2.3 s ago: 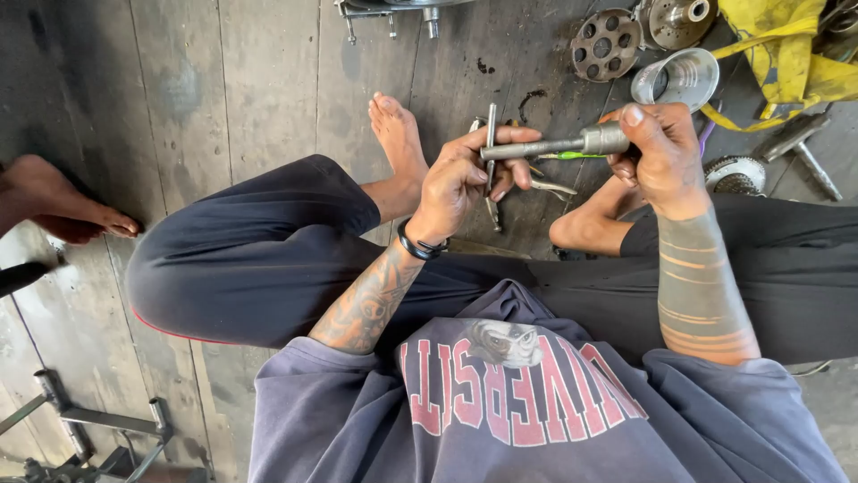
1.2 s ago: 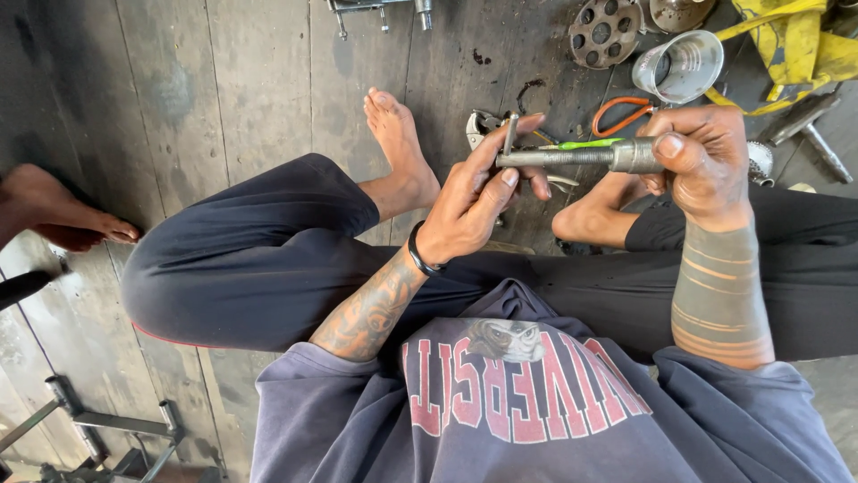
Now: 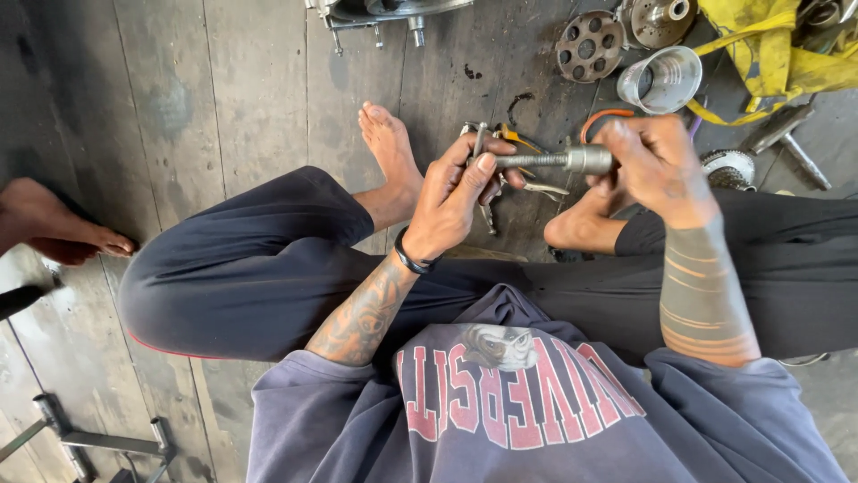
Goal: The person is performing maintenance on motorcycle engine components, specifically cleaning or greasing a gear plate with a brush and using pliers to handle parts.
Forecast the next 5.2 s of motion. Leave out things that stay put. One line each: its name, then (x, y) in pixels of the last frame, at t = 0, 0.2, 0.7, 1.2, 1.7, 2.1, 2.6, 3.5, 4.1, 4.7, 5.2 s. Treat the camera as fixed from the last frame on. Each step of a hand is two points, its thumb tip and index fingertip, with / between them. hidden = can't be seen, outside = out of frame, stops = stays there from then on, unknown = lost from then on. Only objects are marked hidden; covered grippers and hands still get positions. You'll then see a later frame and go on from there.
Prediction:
steel T-handle puller tool: (539, 160) (536, 155) (519, 149) (503, 159) (495, 169) (491, 165) (478, 155) (471, 176) (485, 199) (481, 202) (478, 163)
left hand: (491, 160)/(510, 151) (486, 157)/(505, 146) (473, 146)/(498, 142) (467, 146)/(491, 147) (465, 150)/(481, 158) (459, 152)/(473, 157) (454, 145)/(466, 150) (435, 151)/(442, 156) (453, 167)/(463, 173) (464, 191)/(474, 191) (455, 155)/(468, 155)
right hand: (605, 129)/(592, 162) (579, 189)/(575, 126) (584, 131)/(564, 160) (557, 138)/(539, 186) (538, 133)/(515, 196) (517, 138)/(504, 194) (519, 157)/(502, 135) (504, 204)/(502, 163) (495, 222)/(497, 188) (498, 171)/(506, 228) (506, 132)/(492, 193)

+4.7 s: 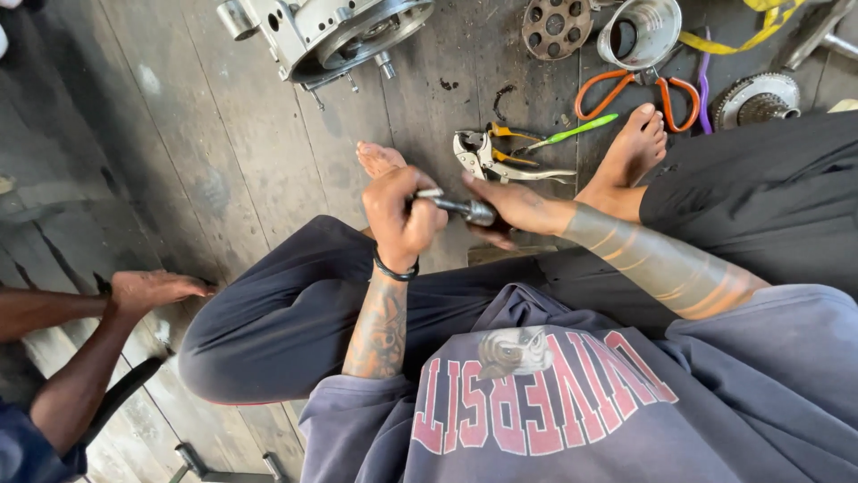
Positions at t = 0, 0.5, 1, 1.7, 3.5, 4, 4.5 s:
steel T-handle puller tool: (456, 207) (450, 169) (457, 144) (435, 136) (442, 122) (446, 129) (438, 125)
left hand: (430, 201)/(440, 199) (419, 169)/(432, 165) (434, 145)/(441, 142) (432, 157)/(433, 139) (414, 160)/(411, 145) (396, 149)/(398, 131) (460, 162)/(463, 150)
right hand: (472, 171)/(492, 224) (474, 132)/(477, 192) (477, 115)/(481, 162) (581, 15)/(594, 22) unknown

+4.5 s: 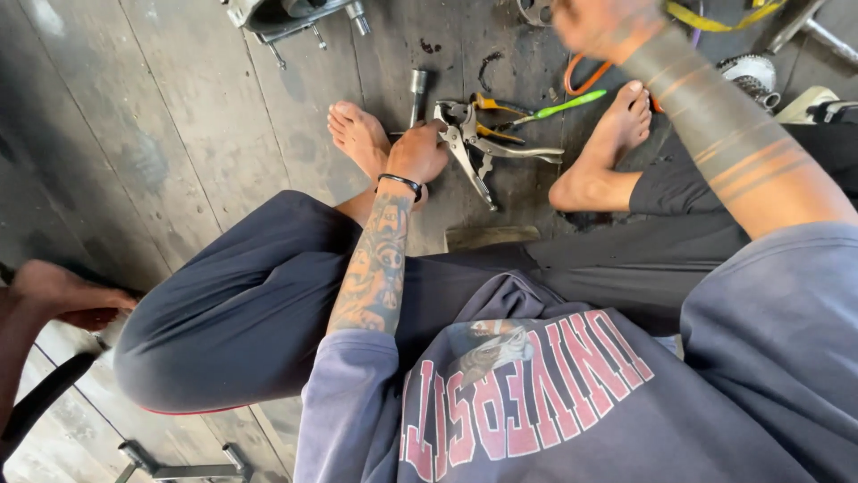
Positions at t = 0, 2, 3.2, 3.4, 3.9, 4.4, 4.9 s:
round perforated clutch basket: (535, 9) outside (476, 144) (470, 135) (520, 141) (606, 152) (619, 141)
green toothbrush: (560, 107) hidden (507, 137) (566, 79) (772, 99) outside (786, 193)
left hand: (441, 145)/(443, 132) (445, 145)/(441, 131) (414, 104)/(468, 96) (410, 101)/(473, 78) (449, 109)/(546, 84) (520, 105)/(684, 88) (536, 95)/(661, 61)
right hand: (549, 39)/(551, 32) (534, 21)/outside (485, 206)/(508, 129) (537, 104)/(537, 92) (729, 98)/(697, 81) (828, 172)/outside (737, 127)/(737, 129)

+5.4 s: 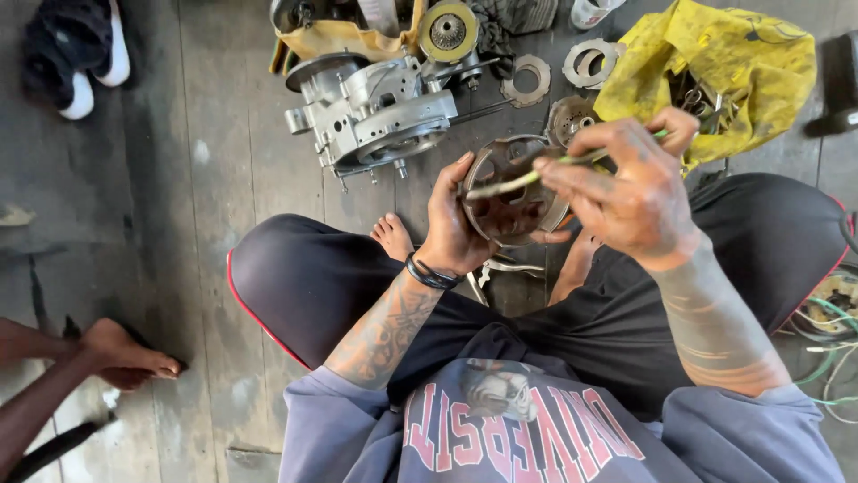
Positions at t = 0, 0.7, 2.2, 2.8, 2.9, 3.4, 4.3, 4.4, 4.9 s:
round perforated clutch basket: (513, 190) (507, 175) (459, 164) (474, 162) (475, 164) (481, 171) stops
green toothbrush: (556, 164) (564, 154) (584, 156) (562, 165) (557, 173) (572, 148) (569, 156) (565, 164) (571, 160)
left hand: (465, 157)/(517, 155) (450, 149)/(500, 146) (406, 164)/(464, 96) (420, 144)/(480, 99) (424, 140)/(490, 103) (439, 145)/(499, 117) (430, 144)/(494, 116) (430, 146)/(494, 116) (434, 145)/(502, 120)
right hand: (557, 158)/(542, 164) (553, 161)/(550, 147) (578, 146)/(578, 146) (550, 163)/(548, 158) (553, 170)/(549, 169) (574, 130)/(577, 136) (561, 152)/(562, 154) (557, 164)/(559, 165) (566, 153)/(567, 154)

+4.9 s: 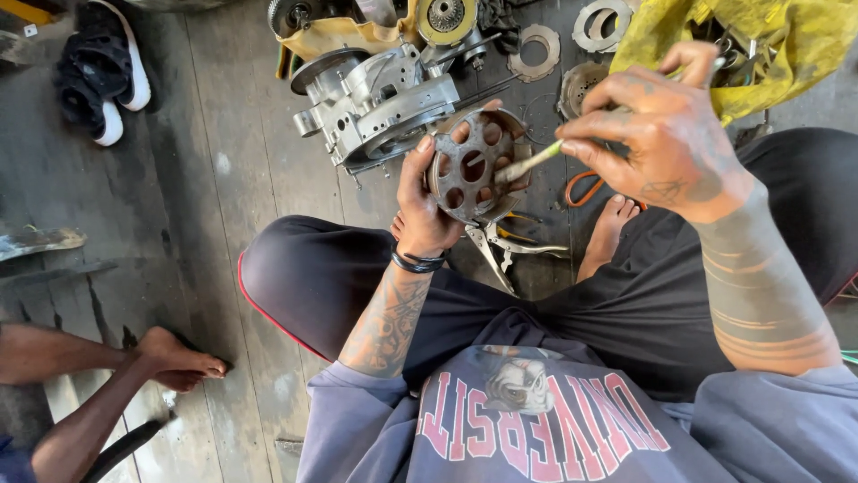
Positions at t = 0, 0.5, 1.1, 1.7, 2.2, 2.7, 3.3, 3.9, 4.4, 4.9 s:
round perforated clutch basket: (477, 165) (484, 166) (481, 161) (469, 162) (485, 170) (479, 163) (496, 175) (499, 175) (479, 160) (470, 157)
green toothbrush: (568, 141) (567, 142) (569, 141) (565, 134) (533, 169) (568, 129) (559, 117) (567, 113) (546, 137) (567, 120)
left hand: (426, 138)/(494, 107) (435, 136)/(506, 109) (436, 152)/(490, 99) (428, 173)/(473, 92) (427, 146)/(504, 104) (424, 138)/(497, 101) (428, 136)/(505, 129) (435, 135)/(505, 134) (419, 136)/(483, 112) (413, 133)/(474, 104)
right hand: (563, 134)/(563, 135) (566, 141)/(568, 140) (560, 148)/(563, 148) (545, 137)/(553, 137) (525, 159)/(531, 155) (559, 128)/(566, 123) (538, 114)/(549, 118) (549, 103)/(563, 107) (538, 140)/(543, 135) (554, 128)/(559, 122)

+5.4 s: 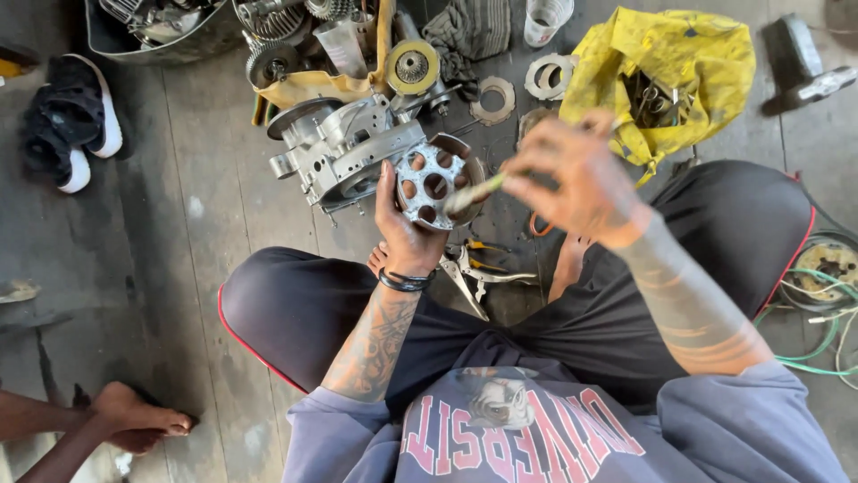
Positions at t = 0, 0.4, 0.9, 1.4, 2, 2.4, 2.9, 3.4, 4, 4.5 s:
round perforated clutch basket: (438, 182) (443, 181) (447, 185) (447, 185) (446, 192) (449, 192) (453, 196) (451, 190) (462, 194) (460, 190)
green toothbrush: (509, 176) (504, 190) (545, 140) (518, 179) (542, 148) (537, 154) (542, 151) (542, 144) (528, 160) (566, 152)
left hand: (377, 157)/(424, 147) (386, 155)/(423, 150) (395, 155)/(440, 146) (396, 159)/(441, 146) (386, 161)/(451, 145) (381, 159)/(451, 145) (389, 162)/(462, 151) (386, 163)/(448, 151) (409, 163)/(451, 157) (418, 174)/(464, 145)
right hand: (503, 179)/(510, 175) (502, 187)/(509, 182) (528, 155)/(535, 146) (514, 175)/(521, 166) (533, 158)/(537, 148) (533, 156)/(533, 149) (531, 163)/(531, 155) (530, 159)/(531, 147) (532, 166)/(526, 159) (573, 162)/(567, 150)

